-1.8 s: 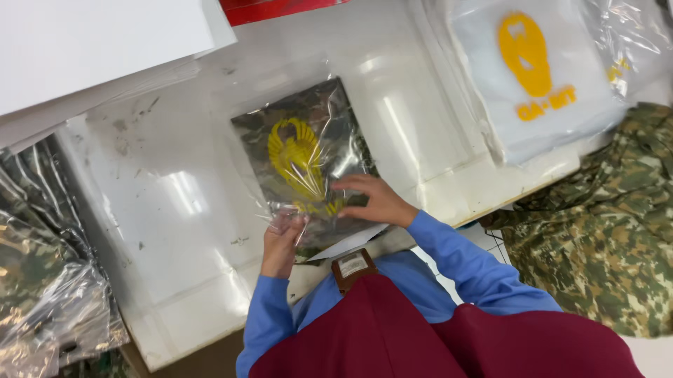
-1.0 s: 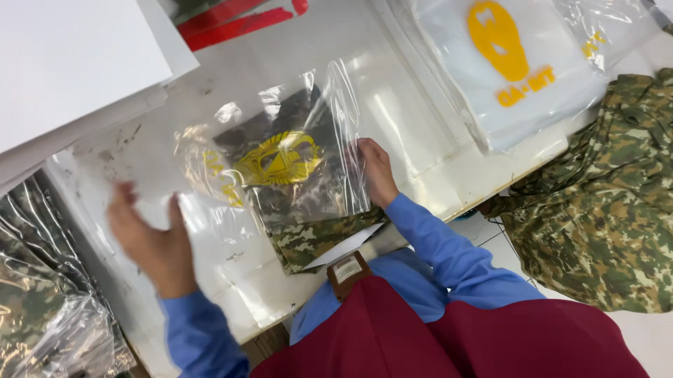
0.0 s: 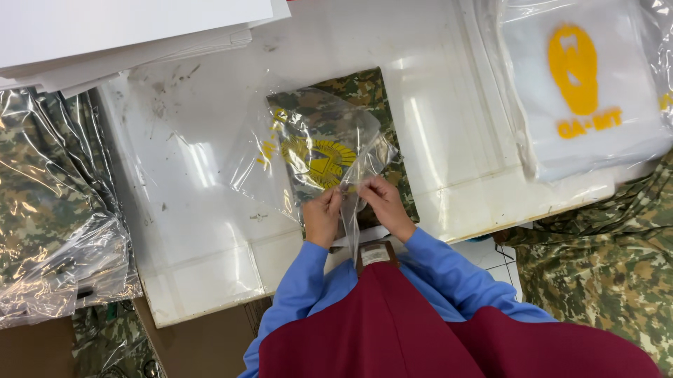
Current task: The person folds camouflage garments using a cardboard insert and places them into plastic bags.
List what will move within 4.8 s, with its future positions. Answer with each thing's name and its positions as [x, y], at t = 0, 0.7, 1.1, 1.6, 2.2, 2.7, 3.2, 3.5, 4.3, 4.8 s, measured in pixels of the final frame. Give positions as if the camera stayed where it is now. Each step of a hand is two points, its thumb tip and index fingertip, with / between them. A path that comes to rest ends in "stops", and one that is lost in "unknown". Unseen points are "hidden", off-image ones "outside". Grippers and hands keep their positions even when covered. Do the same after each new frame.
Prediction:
clear plastic bag with yellow logo: [313, 160] [310, 163] [297, 164] [291, 170] [315, 158] [293, 89] [315, 54] [303, 63] [301, 73] [275, 89]
left hand: [338, 197]/[344, 194] [342, 192]/[344, 188] [338, 192]/[339, 192] [289, 188]/[285, 196] [302, 234]/[286, 220] [276, 186]/[268, 175] [267, 94]/[251, 76] [272, 120]/[252, 104] [288, 150]/[271, 139] [341, 97]/[346, 66]
right hand: [362, 191]/[360, 199] [363, 186]/[369, 185] [347, 188]/[346, 197] [359, 193]/[363, 197] [391, 195]/[384, 180] [374, 141]/[381, 114] [360, 51]/[357, 34] [366, 69]/[360, 58] [362, 70]/[368, 63] [375, 104]/[382, 90]

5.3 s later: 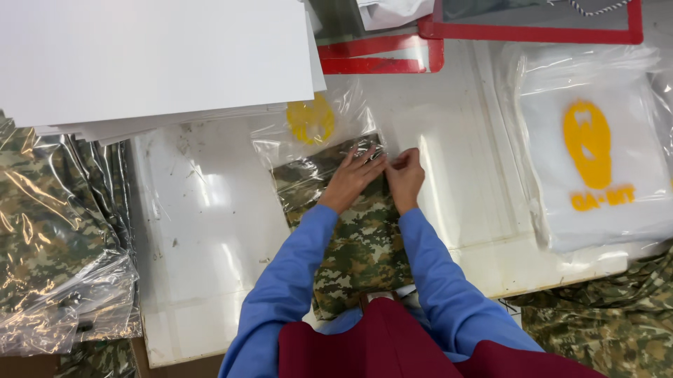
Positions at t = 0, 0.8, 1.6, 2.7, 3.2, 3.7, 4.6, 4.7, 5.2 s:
folded camouflage shirt: [347, 226] [360, 237] [309, 255] [57, 227] hidden hidden hidden hidden hidden
clear plastic bag with yellow logo: [313, 128] [359, 230] [317, 249] [64, 231] hidden hidden hidden hidden hidden
stack of plastic bags with yellow logo: [592, 149] [592, 149] [592, 149] [592, 149] [592, 149] [573, 155] [568, 165] [562, 168] [554, 193]
left hand: [375, 176]/[391, 166] [322, 346]/[315, 307] [243, 358]/[211, 326] unknown
right hand: [387, 166]/[401, 165] [427, 316]/[427, 308] [400, 295]/[410, 221] [280, 271]/[280, 254] [617, 223]/[632, 209] [659, 185]/[657, 201] [615, 185]/[638, 186] [615, 185]/[634, 184] [598, 208]/[629, 190]

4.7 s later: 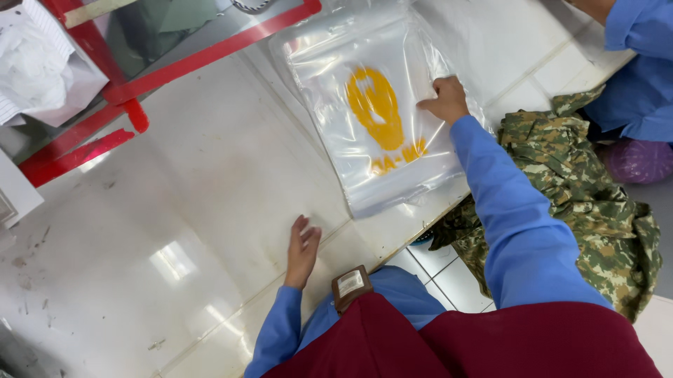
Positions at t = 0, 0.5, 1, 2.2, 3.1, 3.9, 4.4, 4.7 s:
stack of plastic bags with yellow logo: [375, 110] [378, 137] [354, 158] [405, 94] [399, 95] [386, 88] stops
camouflage T-shirt: [584, 205] [584, 205] [584, 205] [584, 205] [584, 205] [584, 205] [546, 246] [344, 251]
left hand: [320, 235]/[302, 222] [386, 222]/[376, 221] [329, 219]/[328, 229] [319, 219]/[312, 211] [366, 130]/[364, 135] [318, 247]/[301, 231] [426, 308]/[409, 252] [306, 305]/[294, 265]
right hand: [413, 107]/[429, 98] [411, 134]/[433, 104] [373, 186]/[334, 151] unknown

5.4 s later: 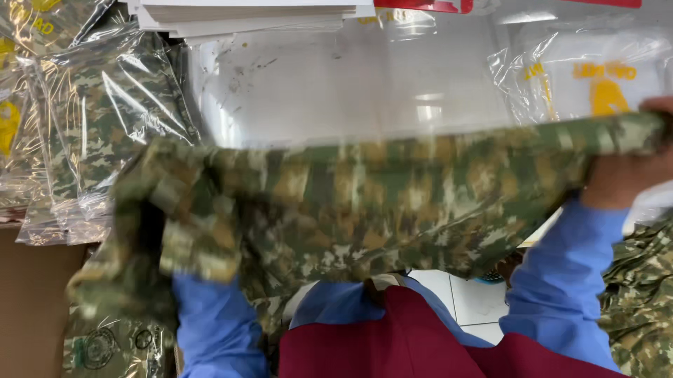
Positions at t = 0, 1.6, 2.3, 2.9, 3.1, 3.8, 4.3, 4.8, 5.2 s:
folded camouflage shirt: [110, 121] [110, 121] [88, 153] [96, 124] stops
clear plastic bag with yellow logo: [107, 128] [107, 128] [88, 162] [95, 132] stops
camouflage T-shirt: [368, 200] [356, 79] [371, 138] [373, 114] stops
white cardboard insert: hidden outside outside outside outside outside outside [324, 149] [316, 147]
left hand: [205, 208]/[187, 193] [194, 165]/[188, 154] [128, 211]/[134, 222] [287, 213]/[246, 204] [302, 222]/[270, 211] [306, 244]/[246, 221] [341, 183]/[287, 134] [341, 207]/[345, 210] [319, 261]/[288, 243]
right hand: [640, 128]/[646, 118] [612, 175]/[635, 154] [519, 231]/[517, 209] [454, 190]/[467, 169] [422, 146]/[426, 126] outside outside [402, 185]/[411, 171] [381, 170]/[387, 154]

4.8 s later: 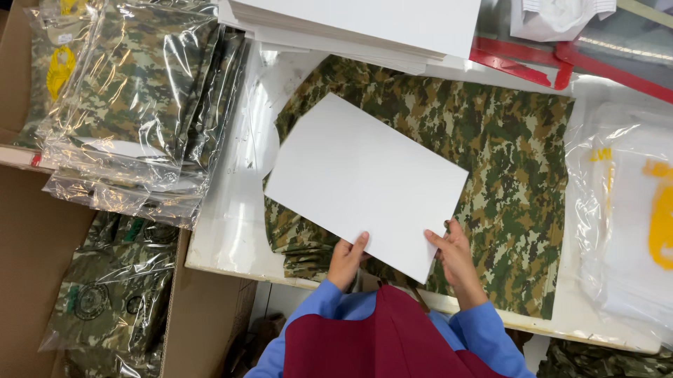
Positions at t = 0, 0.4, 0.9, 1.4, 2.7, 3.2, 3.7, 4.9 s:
camouflage T-shirt: [452, 194] [452, 194] [424, 178] [445, 172] [470, 161] [457, 192] [435, 200] [405, 232]
white cardboard insert: [366, 184] [356, 175] [342, 167] [342, 167] [357, 146] [344, 186] [350, 181] [350, 181]
left hand: [364, 241]/[367, 243] [327, 286]/[301, 260] [308, 293]/[296, 301] [297, 270]/[293, 279] [325, 151]/[322, 140] [308, 179]/[297, 162] [354, 120]/[344, 109] [287, 242]/[270, 230]
right hand: [432, 237]/[444, 223] [414, 212]/[424, 197] [398, 195]/[415, 173] [400, 197]/[401, 184] [546, 181]/[545, 169] [536, 245]/[545, 217] [533, 176]/[532, 164] [394, 180]/[390, 184]

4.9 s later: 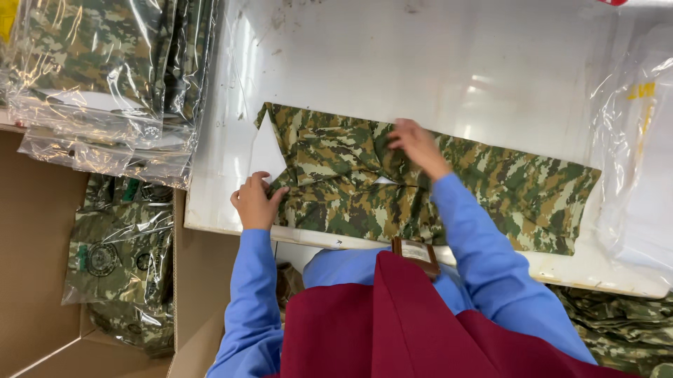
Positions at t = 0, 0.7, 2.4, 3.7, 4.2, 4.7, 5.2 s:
camouflage T-shirt: [415, 184] [419, 182] [413, 185] [416, 175] [417, 184] [401, 178] [424, 108]
white cardboard insert: [268, 152] [270, 146] [262, 144] [264, 133] [264, 148] [262, 154] [364, 179]
left hand: [285, 195]/[266, 183] [288, 174]/[281, 179] [285, 175]/[277, 175] [278, 177]/[274, 180] [279, 178]/[271, 178] [280, 178]/[260, 180] [395, 215]/[392, 217]
right hand: [400, 124]/[395, 128] [294, 173]/[290, 173] unknown

